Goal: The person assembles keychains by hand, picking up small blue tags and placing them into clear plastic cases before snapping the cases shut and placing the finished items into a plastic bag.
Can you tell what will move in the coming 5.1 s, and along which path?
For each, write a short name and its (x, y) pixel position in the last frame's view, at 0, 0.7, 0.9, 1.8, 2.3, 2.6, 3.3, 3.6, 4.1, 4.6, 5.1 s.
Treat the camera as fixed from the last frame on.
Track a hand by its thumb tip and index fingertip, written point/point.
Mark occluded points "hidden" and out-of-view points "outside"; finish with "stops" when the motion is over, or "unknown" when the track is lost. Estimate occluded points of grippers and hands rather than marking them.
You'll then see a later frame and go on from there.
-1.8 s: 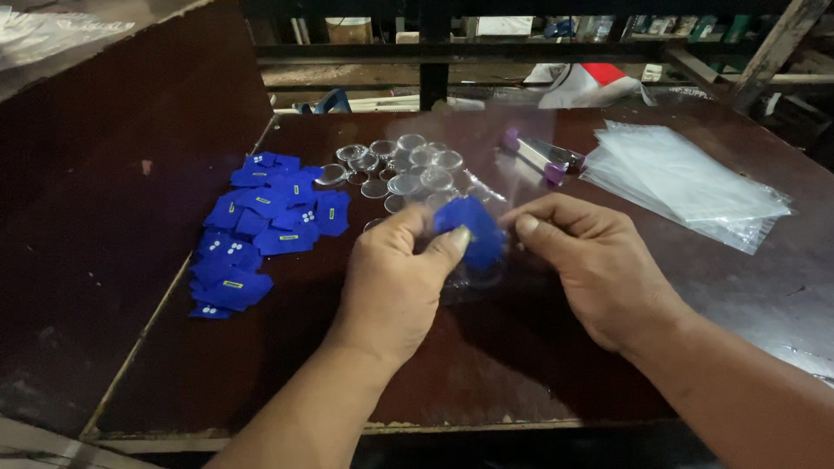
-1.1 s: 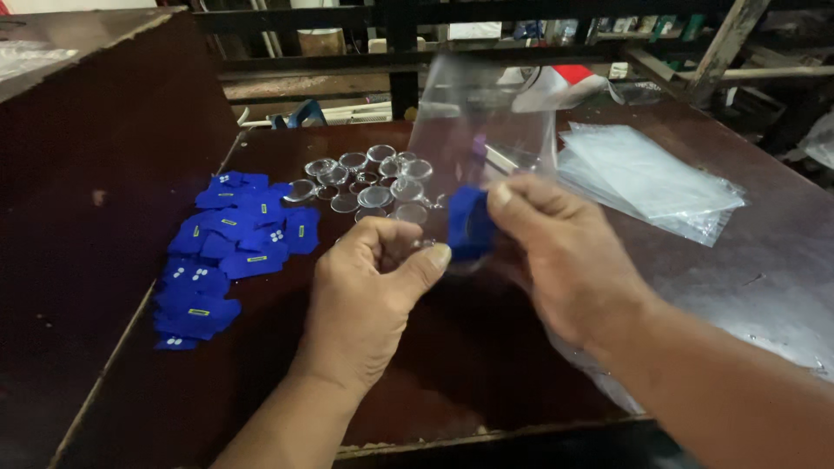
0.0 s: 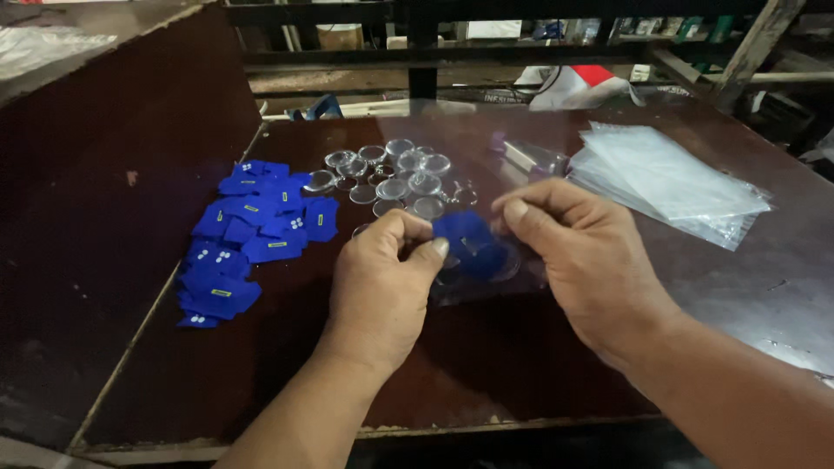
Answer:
blue tag with four white dots: (225, 259) (225, 259) (225, 259) (213, 256) (217, 255) (226, 253) (212, 248) (205, 245) (339, 217) (457, 228) (469, 233)
left hand: (442, 244)/(438, 251) (377, 238)/(377, 213) (258, 277)/(216, 275) (218, 283)/(201, 258) (218, 256)/(206, 270) (229, 260)/(209, 262) (202, 237)/(197, 253) (215, 244)/(207, 232) (344, 217)/(347, 206) (454, 230)/(460, 234) (453, 235)/(465, 239)
right hand: (508, 208)/(493, 216) (507, 223)/(490, 226) (502, 224)/(489, 230) (505, 225)/(493, 224) (503, 225)/(488, 226) (505, 224)/(489, 224) (504, 224)/(490, 224) (503, 225)/(488, 223) (507, 218)/(490, 231) (519, 210)/(486, 223) (491, 251)/(468, 236)

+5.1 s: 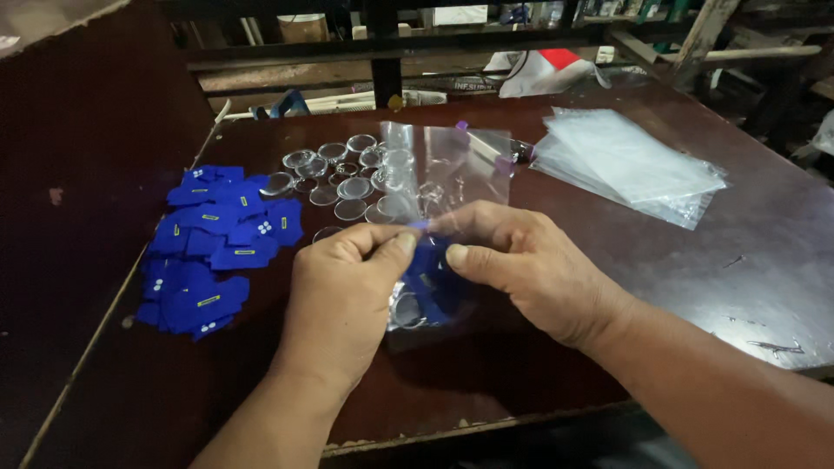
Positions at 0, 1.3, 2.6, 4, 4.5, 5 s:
clear plastic bag with keychain parts: (443, 224) (436, 253) (423, 259) stops
blue tag with four white dots: (424, 237) (454, 250) (442, 110) (422, 135) (423, 147) (419, 153)
left hand: (413, 238)/(426, 240) (400, 216)/(402, 229) (391, 218)/(390, 219) (396, 212)/(402, 219) (396, 209)/(399, 226) (389, 205)/(400, 217)
right hand: (450, 253)/(428, 237) (462, 223)/(448, 230) (461, 106)/(465, 115) (439, 132)/(437, 148) (438, 143)/(438, 150) (432, 154)/(429, 164)

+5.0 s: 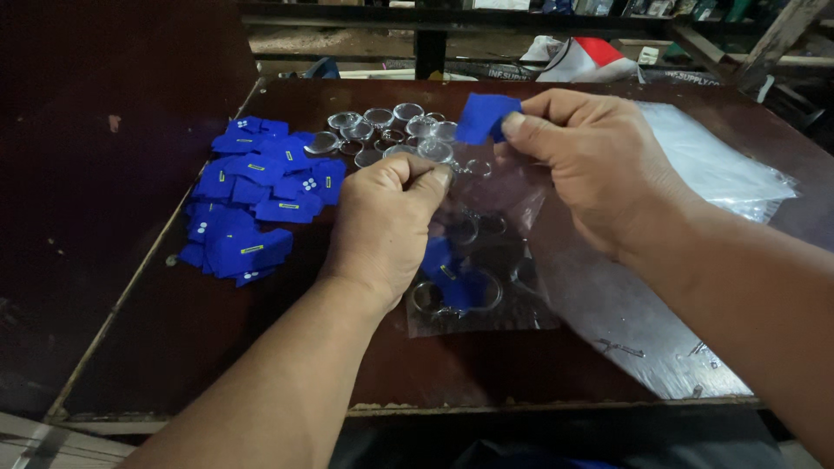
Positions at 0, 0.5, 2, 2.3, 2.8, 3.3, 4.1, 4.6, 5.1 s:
clear plastic bag with keychain parts: (480, 234) (480, 233) (473, 232) (469, 230) stops
blue tag with four white dots: (487, 119) (496, 98) hidden (488, 209) (487, 208) (492, 214) stops
left hand: (447, 171)/(457, 185) (444, 173)/(445, 193) (441, 167)/(447, 183) (436, 166)/(443, 185) (423, 165)/(436, 180) (426, 167)/(436, 180) (431, 179)/(438, 177) stops
right hand: (502, 121)/(498, 131) (510, 112)/(514, 130) (585, 134)/(540, 154) (569, 174)/(560, 156) (514, 215)/(488, 200) (521, 219)/(515, 207) (512, 218)/(500, 190) (516, 220)/(499, 205) unknown

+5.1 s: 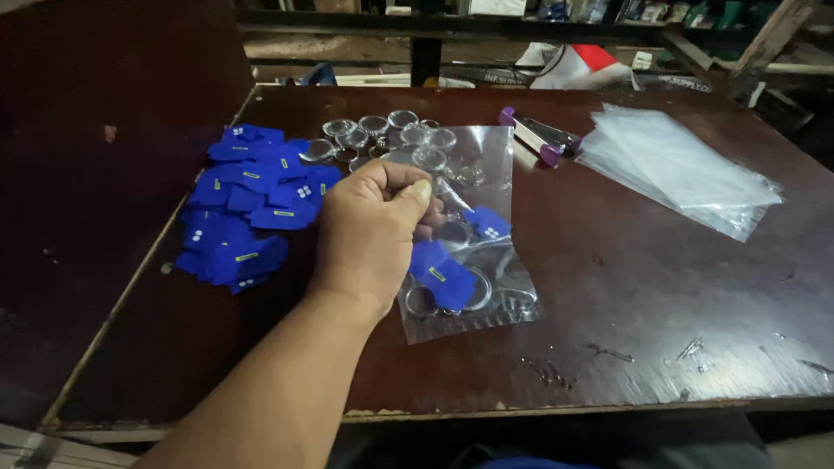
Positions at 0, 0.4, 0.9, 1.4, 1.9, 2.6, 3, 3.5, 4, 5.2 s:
blue tag with four white dots: (486, 225) (486, 225) (486, 225) (487, 231) (491, 225) (551, 232) (551, 232) (551, 232) (551, 232) (561, 207)

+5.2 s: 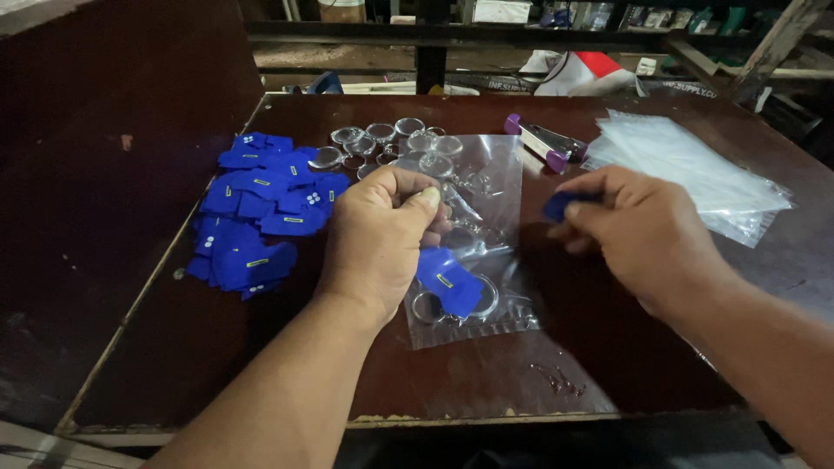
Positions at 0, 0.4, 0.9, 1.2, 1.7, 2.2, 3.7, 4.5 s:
blue tag with four white dots: (569, 206) (550, 133) (491, 98) (480, 113) (471, 129) (464, 138) (475, 112) (460, 131)
right hand: (573, 213)/(557, 199) (562, 127)/(557, 126) (507, 105)/(509, 92) (498, 117)/(484, 100) (489, 119)/(475, 119) (481, 126)/(469, 122) (496, 111)/(483, 102) (480, 133)/(467, 128)

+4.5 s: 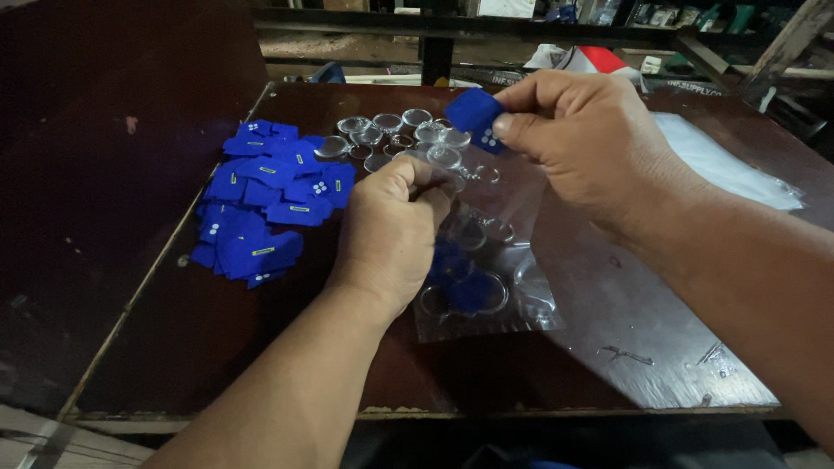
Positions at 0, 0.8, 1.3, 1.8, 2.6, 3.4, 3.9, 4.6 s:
blue tag with four white dots: (477, 120) (489, 186) (489, 186) (512, 194) (517, 205) (558, 196) (563, 66) (498, 122)
right hand: (496, 123)/(483, 118) (550, 196)/(533, 185) (501, 205)/(478, 191) (535, 211)/(515, 195) (527, 212)/(539, 207) (560, 204)/(555, 193) (577, 80)/(584, 78) (509, 128)/(509, 120)

